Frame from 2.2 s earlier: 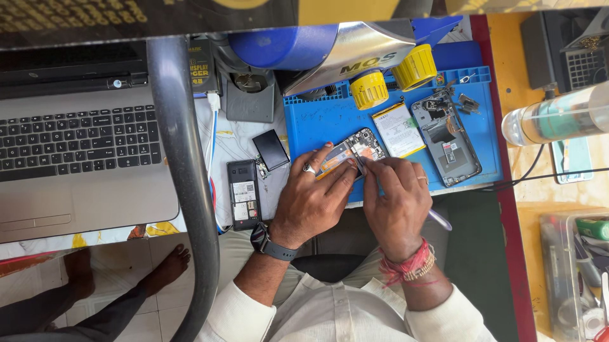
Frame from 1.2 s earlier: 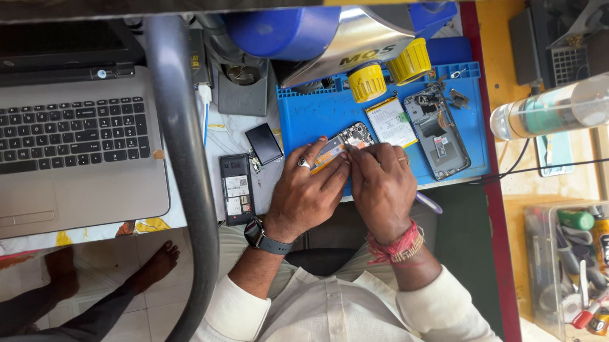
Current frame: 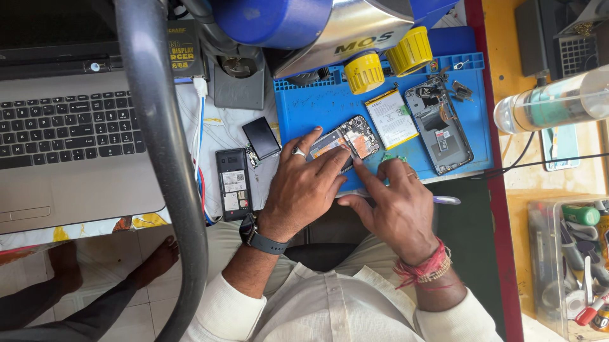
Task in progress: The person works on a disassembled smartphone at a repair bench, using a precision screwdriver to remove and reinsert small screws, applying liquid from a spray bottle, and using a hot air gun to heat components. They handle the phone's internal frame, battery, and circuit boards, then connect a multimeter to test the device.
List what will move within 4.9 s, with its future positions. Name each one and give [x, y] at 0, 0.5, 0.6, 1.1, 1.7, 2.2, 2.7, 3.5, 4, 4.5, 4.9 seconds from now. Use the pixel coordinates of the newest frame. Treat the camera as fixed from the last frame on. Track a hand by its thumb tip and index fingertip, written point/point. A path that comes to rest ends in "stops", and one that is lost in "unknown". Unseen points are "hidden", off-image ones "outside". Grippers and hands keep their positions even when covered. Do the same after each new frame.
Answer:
opened smartphone frame with orange flex cable: [341, 144] [345, 157] [348, 158] [355, 150] [348, 142] [343, 144] [343, 141] [332, 167] stops
purple-handled tweezers: [439, 199] [383, 204] [386, 207] [409, 208] hidden hidden [429, 126] stops
blue and silver stereo microscope: [344, 28] [344, 28] [344, 28] [344, 28] [344, 28] [344, 28] [344, 28] [344, 28] [344, 28] [344, 28] [339, 17]
left hand: [343, 179]/[345, 149] [334, 188]/[349, 161] [335, 189]/[351, 163] [339, 179]/[352, 157] [336, 166]/[344, 153] [332, 156]/[339, 146] [330, 158]/[339, 146] [201, 86]/[197, 83] [234, 4]/outside [271, 65]/[255, 42] [306, 62]/[254, 7]
right hand: [340, 200]/[357, 163] [359, 184]/[378, 159] [359, 186]/[380, 158] [379, 187]/[406, 159] [430, 171]/[430, 145] [406, 119]/[398, 87] [358, 164]/[353, 156] [348, 167]/[346, 158] [359, 216]/[364, 212] [366, 231]/[367, 223] [363, 229]/[363, 222]

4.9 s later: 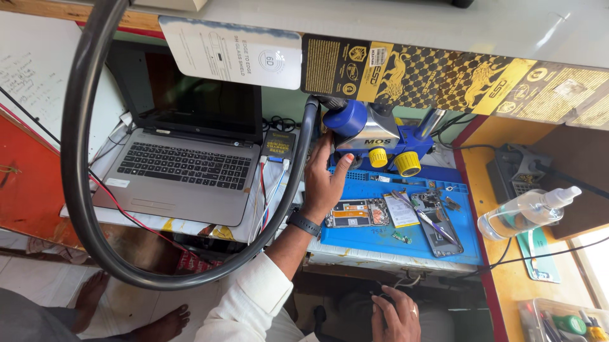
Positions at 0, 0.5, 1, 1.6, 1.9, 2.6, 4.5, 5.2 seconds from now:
blue and silver stereo microscope: [369, 131] [376, 143] [418, 170] [479, 187] stops
grey hot air gun with black hose: [319, 128] [319, 128] [319, 128] [319, 128] [313, 129] [309, 128] [141, 324] [313, 313]
left hand: [351, 154]/[331, 128] [371, 188]/[347, 151] [406, 247]/[413, 214] [428, 264]/[434, 247] [327, 144]/[310, 126] [321, 106]/[312, 94] outside/[140, 330] outside/[287, 311]
right hand: [373, 300]/[373, 290] [371, 295]/[371, 286] [426, 240]/[451, 230] [453, 216]/[527, 200] [457, 223]/[531, 215] [415, 267]/[452, 257] [166, 136]/[139, 83] [447, 301]/[387, 268]

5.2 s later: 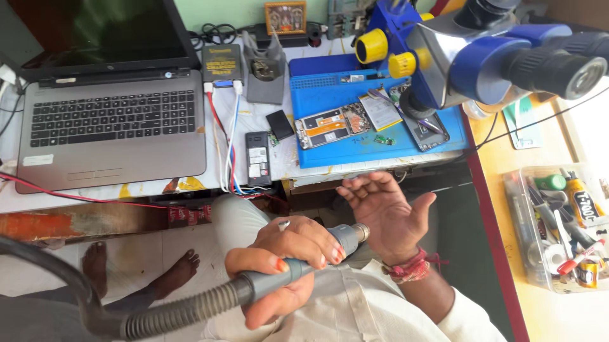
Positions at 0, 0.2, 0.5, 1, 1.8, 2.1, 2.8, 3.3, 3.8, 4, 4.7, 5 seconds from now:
grey hot air gun with black hose: [303, 260] [324, 251] [335, 242] [320, 217] [354, 215] [368, 233] [358, 209] [351, 92] [347, 89] [348, 92] stops
left hand: [248, 326]/[275, 259] [282, 325]/[304, 251] [316, 273]/[320, 232] [298, 199]/[335, 186] [324, 217]/[366, 195] [325, 251]/[340, 208] [349, 247]/[355, 193] [366, 83]/[358, 55] [357, 74]/[351, 53] [361, 78]/[353, 56] [368, 86]/[361, 64] [374, 92]/[365, 67]
right hand: [439, 195]/[374, 178] [435, 189]/[369, 176] [446, 184]/[380, 173] [398, 197]/[341, 190] [377, 194]/[321, 192] [426, 200]/[363, 187] [451, 193]/[382, 179] [383, 238]/[401, 218] [374, 238]/[391, 217] [373, 239]/[390, 219] stops

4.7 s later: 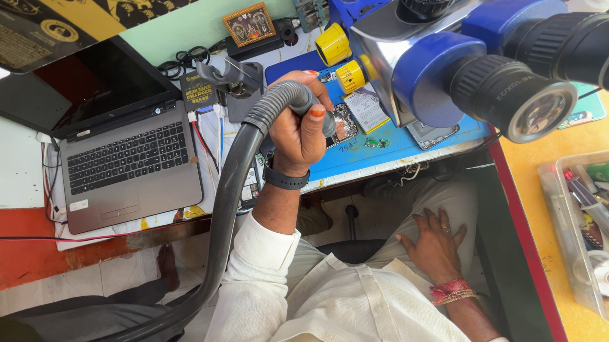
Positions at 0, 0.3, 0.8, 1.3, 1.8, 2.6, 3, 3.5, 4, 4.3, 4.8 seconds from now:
opened smartphone frame with orange flex cable: [341, 125] [341, 125] [341, 125] [341, 125] [341, 125] [328, 129] [334, 129] [338, 127] [338, 128] [336, 127] [343, 127]
grey hot air gun with black hose: [314, 109] [314, 109] [321, 113] [318, 117] [284, 124] [290, 110] [301, 104] [308, 99] [310, 104] [308, 107] [310, 117]
left hand: [320, 105]/[312, 78] [328, 111]/[317, 81] [326, 113]/[316, 81] [327, 119]/[314, 87] [276, 136]/[258, 87] [287, 116]/[272, 72] [302, 100]/[295, 66] [313, 90]/[309, 62] [313, 104]/[304, 73] [312, 110]/[300, 76] [314, 117]/[303, 83]
right hand: [397, 236]/[415, 214] [397, 236]/[415, 214] [397, 237]/[415, 215] [398, 236]/[415, 214] [311, 212]/[329, 162] [299, 184]/[316, 147] [301, 178]/[313, 144] [308, 178]/[315, 150] [310, 180]/[317, 160] [312, 183]/[320, 176] [307, 184]/[315, 180]

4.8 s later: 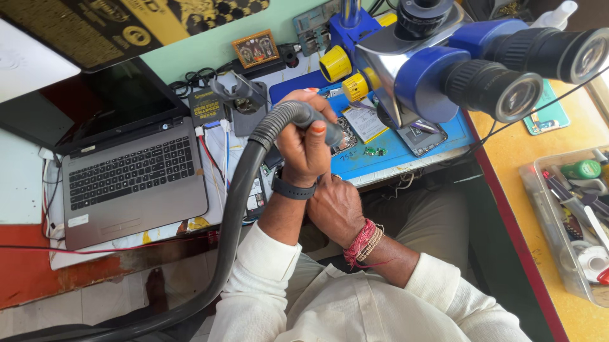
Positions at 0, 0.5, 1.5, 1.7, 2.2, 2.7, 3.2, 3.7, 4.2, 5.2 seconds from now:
opened smartphone frame with orange flex cable: [343, 139] [319, 146] [319, 146] [319, 146] [319, 146] [319, 146] [319, 146] [319, 146] [319, 146] [325, 141]
grey hot air gun with black hose: [319, 123] [312, 111] [330, 110] [311, 121] [267, 160] [258, 163] [69, 188] [146, 87] [179, 66] [215, 92]
left hand: [323, 123]/[312, 94] [327, 115]/[318, 87] [336, 112]/[328, 84] [324, 123]/[313, 97] [272, 155]/[262, 130] [269, 161]/[256, 137] [96, 176]/[79, 143] [174, 60]/[167, 46] [200, 30]/[209, 29] [328, 165]/[309, 128]
right hand: [309, 194]/[316, 190] [323, 218]/[329, 193] [376, 239]/[382, 226] [378, 240]/[385, 227] [375, 244]/[382, 231] [376, 245]/[381, 229] [361, 244]/[365, 221] [365, 239]/[373, 218] [369, 239]/[376, 221] [370, 235]/[376, 236]

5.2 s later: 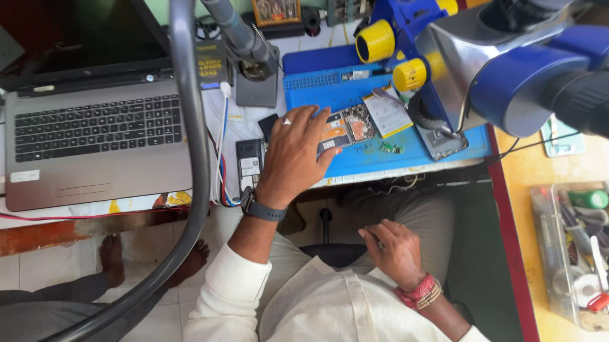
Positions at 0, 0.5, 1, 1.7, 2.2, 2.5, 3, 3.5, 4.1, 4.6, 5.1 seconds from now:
opened smartphone frame with orange flex cable: [341, 128] [337, 130] [350, 176] [345, 213] [337, 194] [337, 194] [338, 198] [336, 201] [344, 216] [341, 221] [339, 224]
left hand: [337, 154]/[325, 111] [334, 156]/[323, 107] [360, 209]/[313, 164] [341, 226]/[338, 216] [336, 204]/[333, 195] [334, 202]/[332, 191] [339, 198]/[340, 186] [338, 199]/[339, 187] [343, 208]/[345, 193] [336, 195]/[340, 189] [336, 200]/[338, 192]
right hand: [364, 232]/[370, 234] [364, 208]/[366, 200] [358, 189]/[348, 171] [358, 228]/[350, 214] [352, 212]/[355, 179] [348, 202]/[347, 183] [350, 195]/[349, 180] [349, 195]/[348, 178] [356, 191]/[358, 174] [352, 193]/[348, 187] [363, 180]/[350, 179]

